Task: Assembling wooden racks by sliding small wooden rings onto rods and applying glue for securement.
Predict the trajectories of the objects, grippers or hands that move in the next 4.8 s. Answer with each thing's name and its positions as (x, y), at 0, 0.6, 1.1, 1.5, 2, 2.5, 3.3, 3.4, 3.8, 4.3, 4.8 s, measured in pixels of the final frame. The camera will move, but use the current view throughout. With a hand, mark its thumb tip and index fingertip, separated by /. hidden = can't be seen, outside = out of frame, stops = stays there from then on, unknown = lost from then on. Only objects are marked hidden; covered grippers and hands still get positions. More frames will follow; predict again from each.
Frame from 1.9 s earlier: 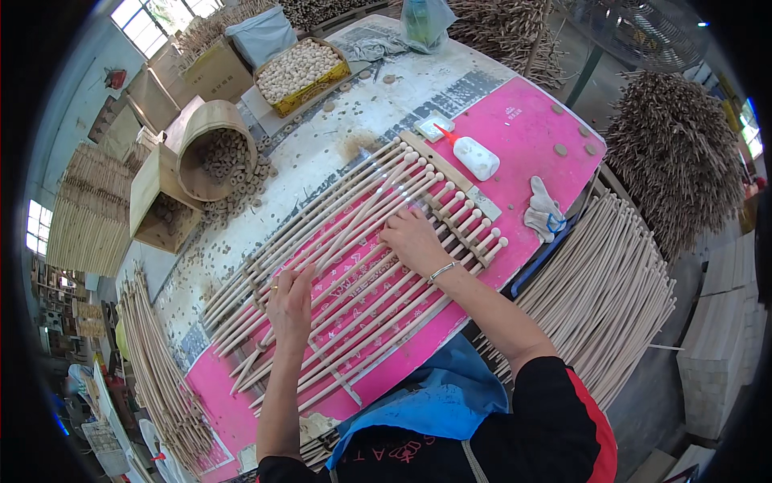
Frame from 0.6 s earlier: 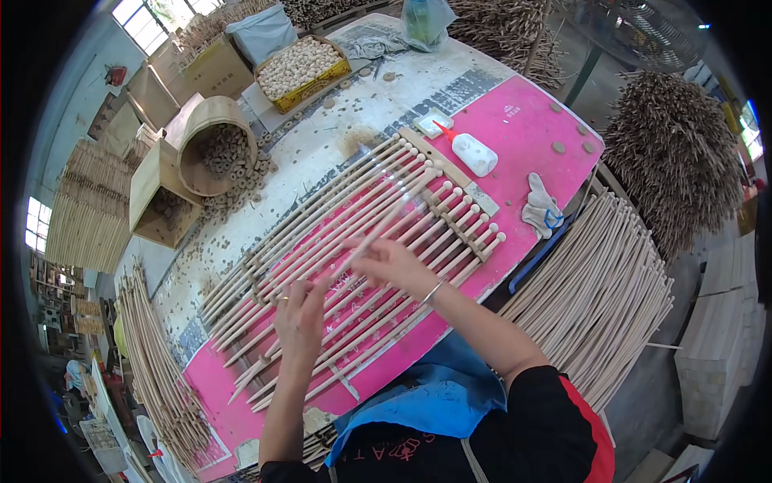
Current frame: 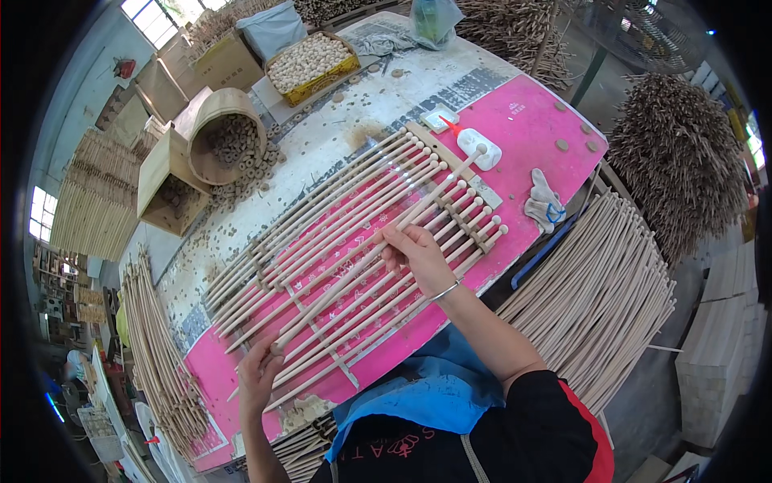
wooden rod with ball end: (359, 266) (344, 301) (342, 302) (347, 291) (351, 255) (359, 251) (357, 249) stops
left hand: (282, 359)/(277, 335) (326, 326)/(310, 285) (327, 325)/(328, 307) (331, 307)/(334, 289) (344, 255)/(348, 239) (352, 254)/(356, 236) (369, 257)/(377, 233) (370, 254)/(377, 233) (374, 250)/(379, 233) (366, 245)/(368, 222) (361, 245)/(370, 226)
right hand: (385, 231)/(373, 243) (351, 295)/(341, 287) (408, 233)/(402, 236) (419, 226)/(417, 233) (396, 253)/(392, 232) (404, 249)/(396, 231) (446, 199)/(439, 190) (444, 200)/(437, 190) (442, 202)/(436, 193) (467, 162)/(459, 153) (438, 190)/(429, 181)

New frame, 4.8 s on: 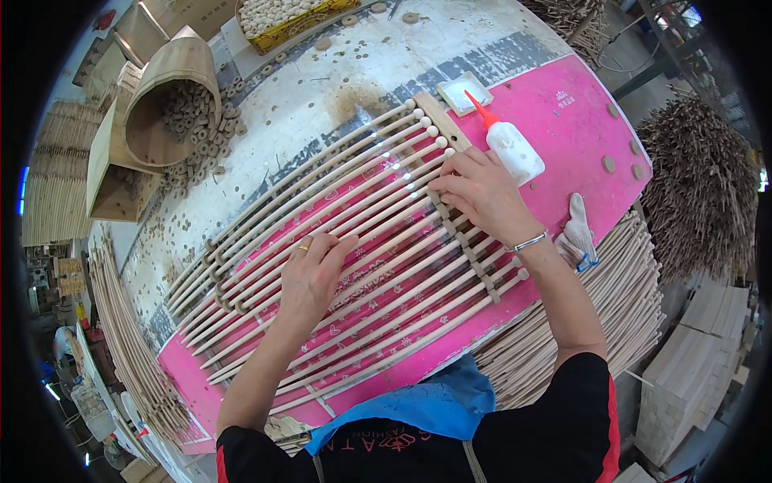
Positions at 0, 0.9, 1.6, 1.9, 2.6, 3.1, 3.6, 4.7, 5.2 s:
wooden rod with ball end: (334, 255) (322, 266) hidden hidden hidden hidden hidden hidden hidden
wooden rod with ball end: (320, 240) (307, 248) (338, 318) (334, 321) (328, 344) (330, 353) (330, 336) (333, 266) (330, 273)
left hand: (338, 261)/(351, 239) (307, 263)/(317, 246) (290, 376)/(276, 352) (264, 407)/(256, 388) (306, 391)/(289, 362) (307, 395)/(307, 380) (317, 371)/(319, 356) (332, 290)/(335, 274) (325, 297)/(328, 280)
right hand: (447, 199)/(438, 186) (466, 236)/(463, 225) (349, 318)/(333, 325) (360, 315)/(344, 327) (360, 352)/(345, 332) (413, 323)/(399, 302) (441, 288)/(436, 281) (459, 275)/(452, 262) (453, 224)/(447, 205)

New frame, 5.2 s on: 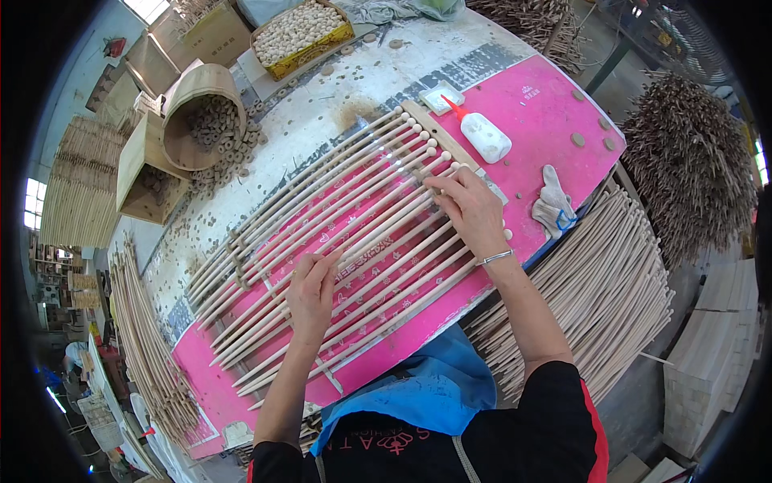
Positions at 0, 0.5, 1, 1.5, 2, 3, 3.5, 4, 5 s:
wooden rod with ball end: (309, 229) (309, 229) (309, 229) (303, 230) (317, 283) (324, 317) (319, 327) (315, 321) (323, 251)
left hand: (334, 269)/(336, 254) (336, 266)/(338, 252) (299, 263)/(299, 246) (295, 249)/(293, 241) (292, 308)/(293, 296) (307, 345)/(304, 336) (291, 362)/(290, 354) (291, 356)/(290, 348) (307, 246)/(307, 240)
right hand: (439, 198)/(432, 181) (469, 208)/(466, 189) (455, 258)/(452, 240) (435, 273)/(430, 257) (357, 266)/(344, 265) (313, 335)/(302, 319) (373, 265)/(363, 252) (374, 266)/(367, 252) (404, 234)/(398, 235)

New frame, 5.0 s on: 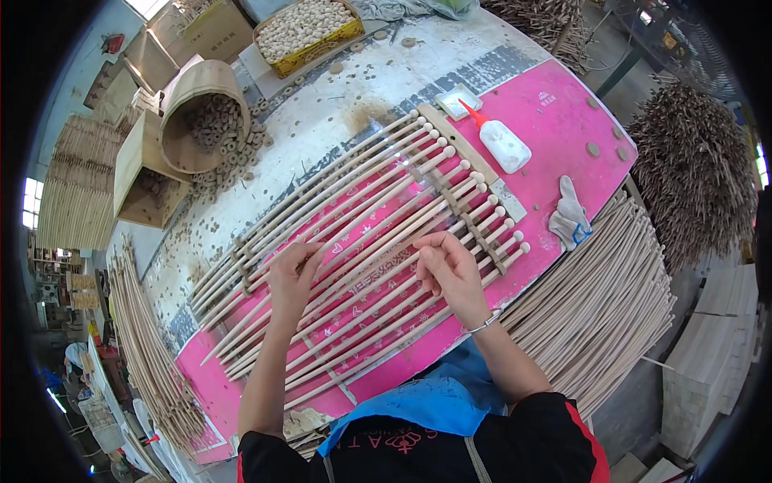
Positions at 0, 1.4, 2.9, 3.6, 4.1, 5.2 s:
wooden rod with ball end: (316, 233) (312, 244) (342, 342) (348, 340) (357, 305) (365, 281)
left hand: (319, 255)/(319, 249) (303, 265)/(310, 247) (326, 373)/(313, 343) (329, 372)/(329, 353) (352, 324)/(355, 307) (372, 292)/(373, 270)
right hand: (425, 247)/(417, 248) (393, 269)/(380, 258) (381, 311)/(366, 294) (421, 293)/(412, 275) (467, 260)/(464, 257) (463, 281)/(455, 274)

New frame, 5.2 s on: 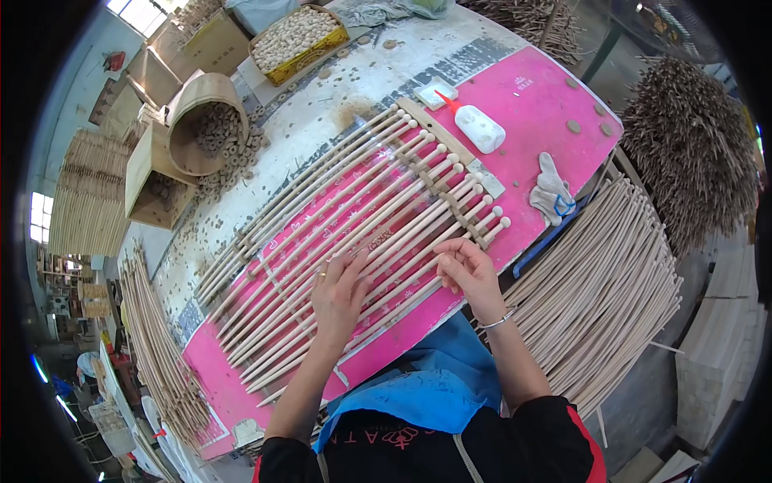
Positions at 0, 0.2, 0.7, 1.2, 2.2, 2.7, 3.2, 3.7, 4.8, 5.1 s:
wooden rod with ball end: (299, 210) (299, 210) (292, 214) (322, 294) (322, 323) (311, 329) (309, 312) (299, 237) (304, 215) (305, 217)
left hand: (358, 275)/(358, 252) (295, 238)/(289, 216) (271, 241)/(273, 231) (269, 356)/(251, 329) (305, 353)/(303, 340) (297, 353)/(294, 339) (293, 332)/(290, 318) (297, 237)/(297, 229) (320, 205)/(320, 200) (323, 207)/(323, 202)
right hand: (442, 257)/(434, 252) (438, 257)/(431, 252) (405, 265)/(396, 254) (387, 218)/(375, 228) (342, 297)/(331, 284) (359, 275)/(352, 256) (365, 251)/(369, 249) (381, 227)/(381, 230) (399, 152)/(392, 145) (401, 152)/(395, 146)

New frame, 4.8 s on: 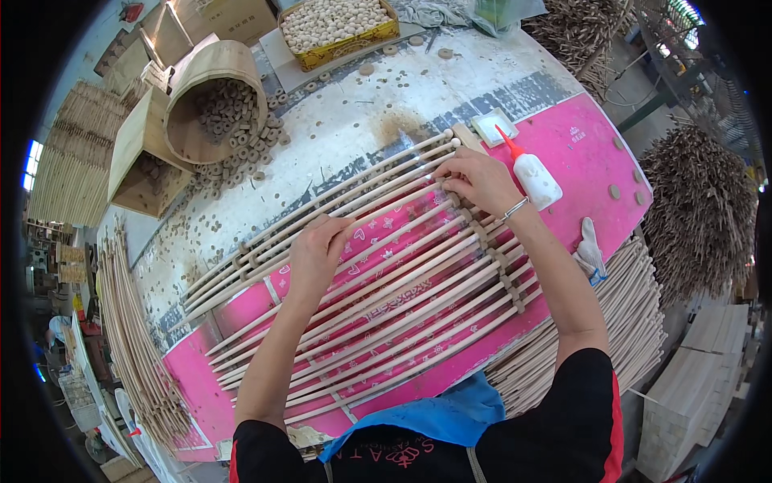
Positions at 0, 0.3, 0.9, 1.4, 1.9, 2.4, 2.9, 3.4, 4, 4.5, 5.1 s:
wooden rod with ball end: (326, 235) (327, 238) (324, 248) (326, 253) (320, 261) hidden hidden hidden hidden hidden hidden
wooden rod with ball end: (316, 223) (316, 223) (316, 223) (316, 223) (308, 229) (342, 322) (334, 380) (347, 383) (345, 387) (346, 383) (351, 335)
left hand: (349, 230)/(348, 223) (352, 233)/(351, 226) (355, 237)/(354, 232) (338, 234)/(339, 219) (317, 237)/(325, 216) (264, 378)/(248, 353) (340, 386)/(313, 346) (323, 409)/(311, 376) (325, 403)/(327, 381) (332, 395)/(333, 373) (335, 351)/(341, 331)
right hand: (447, 185)/(440, 175) (449, 185)/(443, 176) (452, 185)/(446, 176) (455, 186)/(448, 178) (441, 197)/(436, 188) (422, 255)/(398, 274) (351, 353)/(335, 356) (398, 348)/(382, 330) (419, 342)/(406, 318) (432, 330)/(424, 313) (460, 283)/(457, 274)

